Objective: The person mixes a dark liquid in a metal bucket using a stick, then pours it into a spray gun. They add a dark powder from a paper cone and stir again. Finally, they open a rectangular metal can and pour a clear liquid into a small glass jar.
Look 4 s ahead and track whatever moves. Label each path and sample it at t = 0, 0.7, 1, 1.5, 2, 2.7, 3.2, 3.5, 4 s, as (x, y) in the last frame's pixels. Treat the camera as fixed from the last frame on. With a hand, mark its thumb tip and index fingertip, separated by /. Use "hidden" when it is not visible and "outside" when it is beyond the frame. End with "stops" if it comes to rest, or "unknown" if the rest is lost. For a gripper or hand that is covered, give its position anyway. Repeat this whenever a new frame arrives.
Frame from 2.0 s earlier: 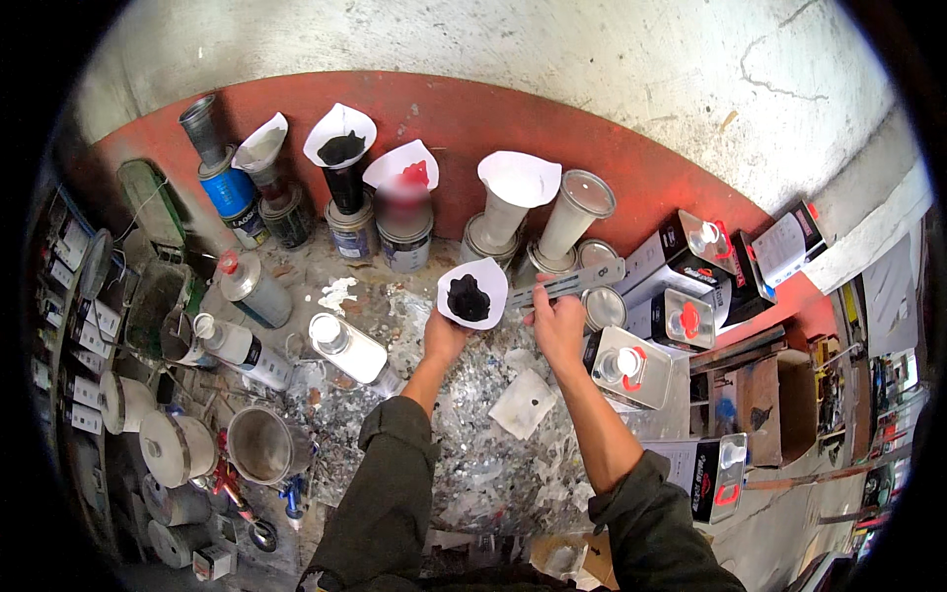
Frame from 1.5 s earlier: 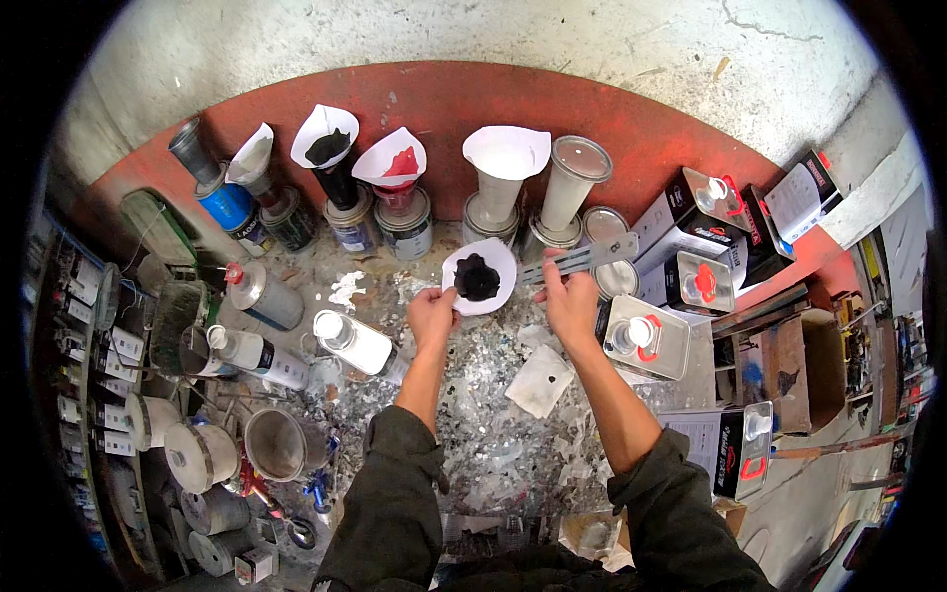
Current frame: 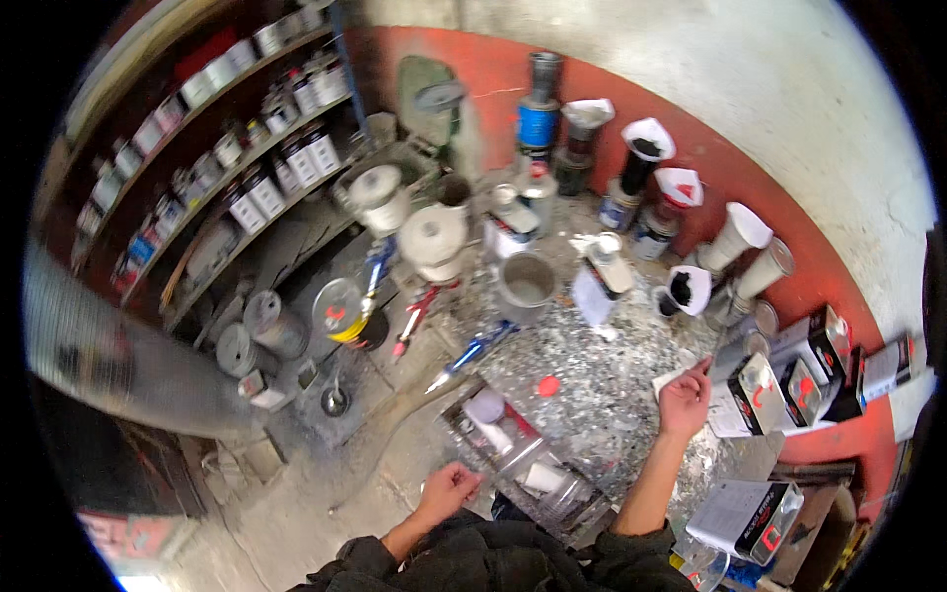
slotted metal mixing stick: (707, 366) (323, 378) (300, 385) (315, 440) (332, 437) (334, 429) (338, 456) (350, 469) (357, 461)
black and yellow solvent drum: (349, 315) (349, 315) (349, 315) (349, 315) (359, 307) (353, 317) (343, 366) (351, 374) (354, 377)
round metal bowl: (334, 401) (334, 401) (334, 401) (334, 401) (334, 401) (335, 405) (337, 431) (352, 447) (354, 443)
gray paintbrush: (334, 394) (334, 394) (334, 394) (334, 394) (334, 394) (334, 398) (336, 422) (352, 438) (354, 438)
left hand: (480, 477)/(470, 487) (298, 498)/(309, 509) (284, 488)/(295, 495) (310, 438)/(318, 432) (337, 428)/(337, 434) (349, 421)/(346, 425) (349, 448)/(347, 452) (364, 464)/(362, 467) (366, 455)/(365, 462)
right hand: (708, 379)/(706, 360) (349, 377)/(340, 365) (306, 379)/(307, 375) (321, 435)/(320, 437) (346, 294)/(345, 290) (333, 311)/(337, 315) (319, 380)/(325, 385) (330, 406)/(335, 411) (342, 416)/(347, 421)

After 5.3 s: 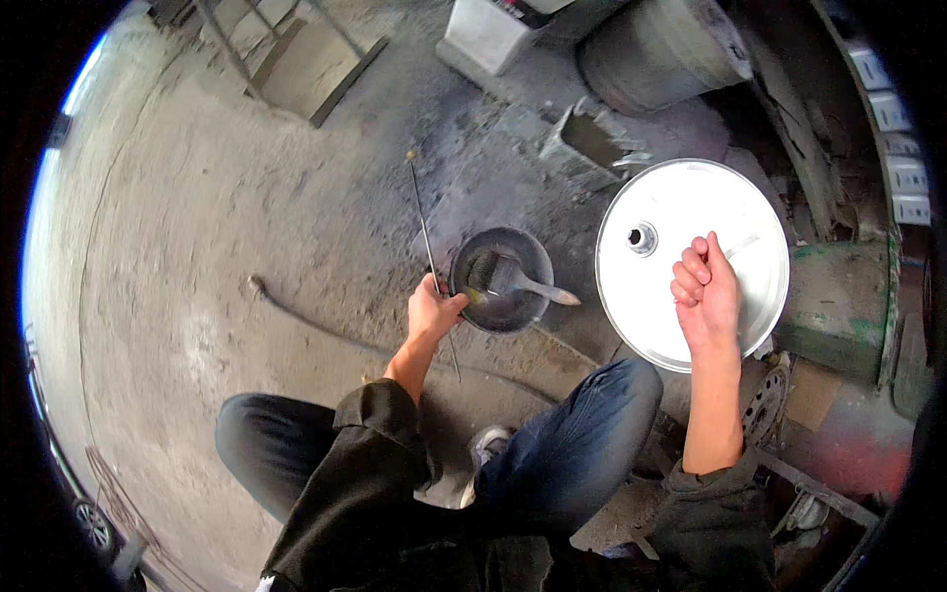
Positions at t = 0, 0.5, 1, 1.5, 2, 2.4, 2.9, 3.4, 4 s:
slotted metal mixing stick: (432, 266) (438, 202) (687, 187) (710, 204) (701, 197) (686, 192) (670, 185) (652, 179) (646, 174)
black and yellow solvent drum: (692, 266) (726, 280) (722, 282) (711, 272) (672, 271) (697, 280) (717, 277) (726, 271) (734, 269)
round metal bowl: (502, 280) (542, 235) stops
gray paintbrush: (524, 281) (559, 242) stops
left hand: (460, 297)/(451, 287) (480, 219)/(466, 234) (676, 283)/(662, 278) (681, 275)/(679, 281) (679, 270)/(683, 268) (659, 268)/(658, 255) (646, 258)/(645, 248) (636, 253)/(636, 243) (635, 250)/(635, 244)
right hand: (711, 236)/(700, 251) (739, 256)/(724, 265) (702, 274)/(690, 250) (798, 341)/(794, 325) (756, 309)/(746, 302) (793, 335)/(787, 326) (817, 340)/(819, 332) (828, 337)/(830, 327) (837, 340)/(839, 327)

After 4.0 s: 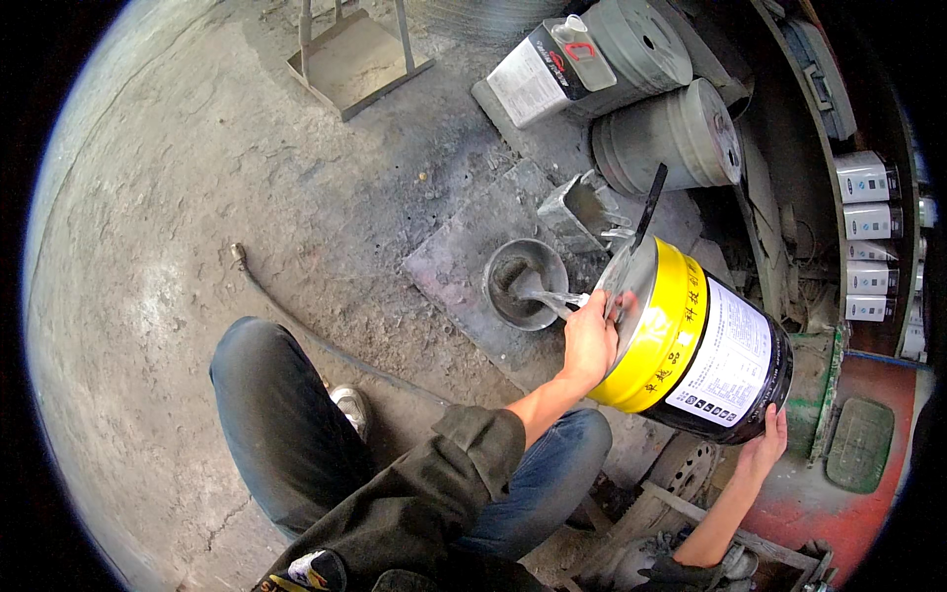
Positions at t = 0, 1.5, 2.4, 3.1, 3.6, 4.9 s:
slotted metal mixing stick: (633, 249) (754, 319) (470, 296) (465, 299) (457, 274) (462, 275)
black and yellow solvent drum: (688, 340) (682, 359) (689, 374) (706, 365) stops
gray paintbrush: (537, 292) (537, 292) (537, 292) (544, 295) (554, 295) (509, 295)
left hand: (610, 310)/(611, 305) (705, 367)/(713, 365) (463, 328)/(454, 330) (447, 327)/(448, 321) (402, 289)/(419, 256) (420, 291)/(434, 261)
right hand: (772, 407)/(776, 398) (737, 406)/(736, 392) (759, 418)/(757, 424) (546, 309)/(558, 305) (543, 298)/(549, 294) (494, 331)/(499, 312)

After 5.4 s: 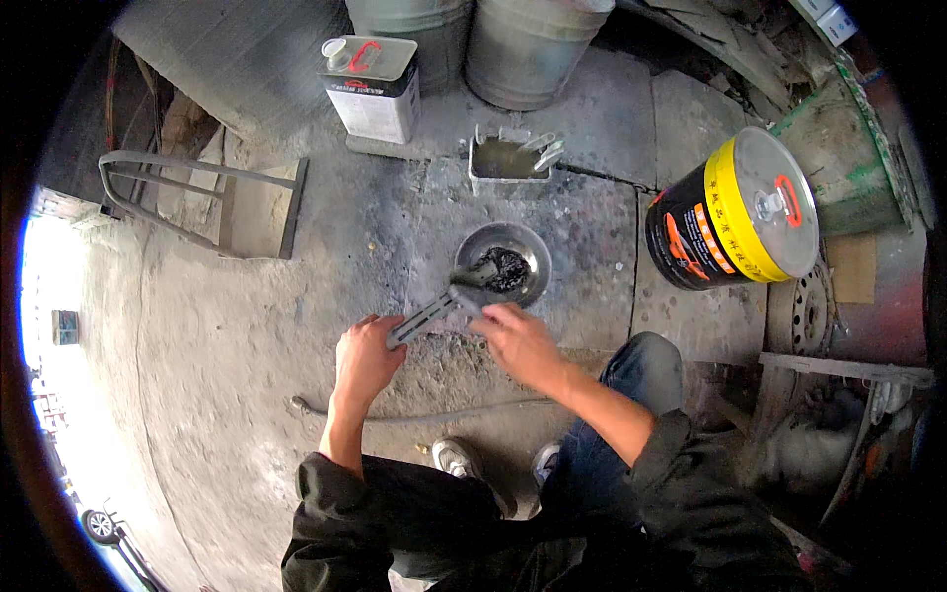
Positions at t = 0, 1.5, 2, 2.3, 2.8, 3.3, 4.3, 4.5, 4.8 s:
gray paintbrush: (472, 303) (493, 278) (478, 297) (490, 289) (501, 283) (475, 307) (493, 285) (502, 278) (505, 276)
left hand: (404, 354)/(400, 322) (397, 350)/(395, 318) (388, 337)/(402, 319) (387, 335)/(404, 318) (406, 345)/(402, 328) (407, 344)/(402, 323) (388, 321)/(381, 294) stops
right hand: (492, 338)/(481, 326) (502, 305)/(498, 293) (497, 320)/(491, 310) (506, 308)/(500, 299) (513, 303)/(505, 295) (497, 329)/(489, 321) (501, 311)/(497, 299) (506, 304)/(502, 296) (506, 300)/(503, 290)

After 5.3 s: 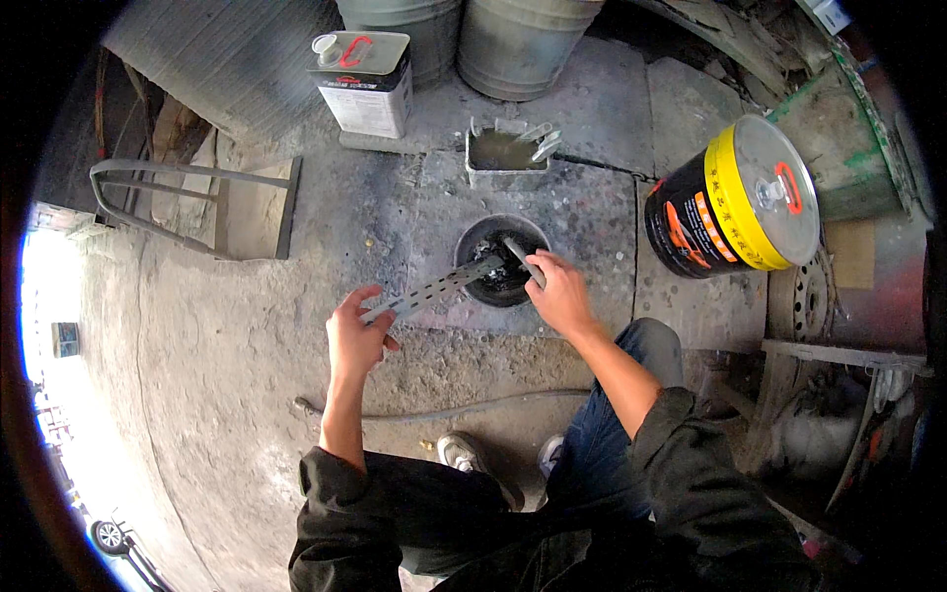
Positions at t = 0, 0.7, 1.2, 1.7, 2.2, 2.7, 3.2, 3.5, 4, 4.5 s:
gray paintbrush: (522, 258) (493, 267) (474, 283) (465, 288) (524, 252) (522, 261) (512, 269) (526, 257) (509, 278) (535, 257)
left hand: (389, 315)/(378, 290) (390, 313)/(383, 294) (391, 312)/(386, 299) (389, 315)/(385, 302) (389, 326)/(394, 304) (392, 328)/(401, 310) (387, 326)/(392, 307) (380, 323)/(392, 304) (384, 325)/(397, 307) (396, 328)/(400, 308)
right hand: (531, 279)/(534, 260) (509, 307)/(502, 280) (499, 321)/(493, 293) (484, 335)/(476, 305) (529, 271)/(530, 252) (523, 285)/(525, 265) (511, 299)/(516, 276) (533, 274)/(536, 257) (510, 306)/(515, 286) (538, 278)/(541, 260)

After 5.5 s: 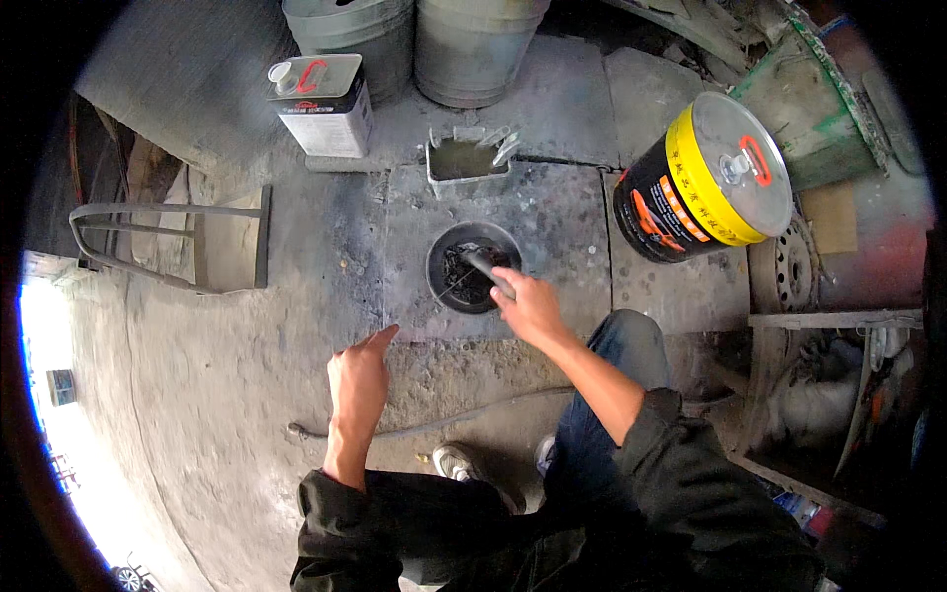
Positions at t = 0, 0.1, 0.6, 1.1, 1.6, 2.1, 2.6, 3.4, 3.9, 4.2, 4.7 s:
slotted metal mixing stick: (426, 305) (422, 305) (413, 315) (428, 309) (423, 313) (422, 313) (406, 319) outside hidden hidden outside
gray paintbrush: (487, 271) (470, 284) (459, 297) (501, 270) (480, 292) (477, 285) (481, 276) stops
left hand: (376, 349)/(392, 326) (375, 347)/(391, 324) (367, 353)/(375, 326) (374, 352)/(366, 334) (370, 353)/(376, 342) (377, 359)/(370, 330) (360, 372)/(342, 352) outside unknown
right hand: (489, 297)/(491, 277) (485, 305)/(486, 284) (479, 327)/(474, 300) (503, 295)/(506, 275) (485, 320)/(487, 297) (481, 312)/(482, 289) (489, 308)/(488, 287) outside unknown

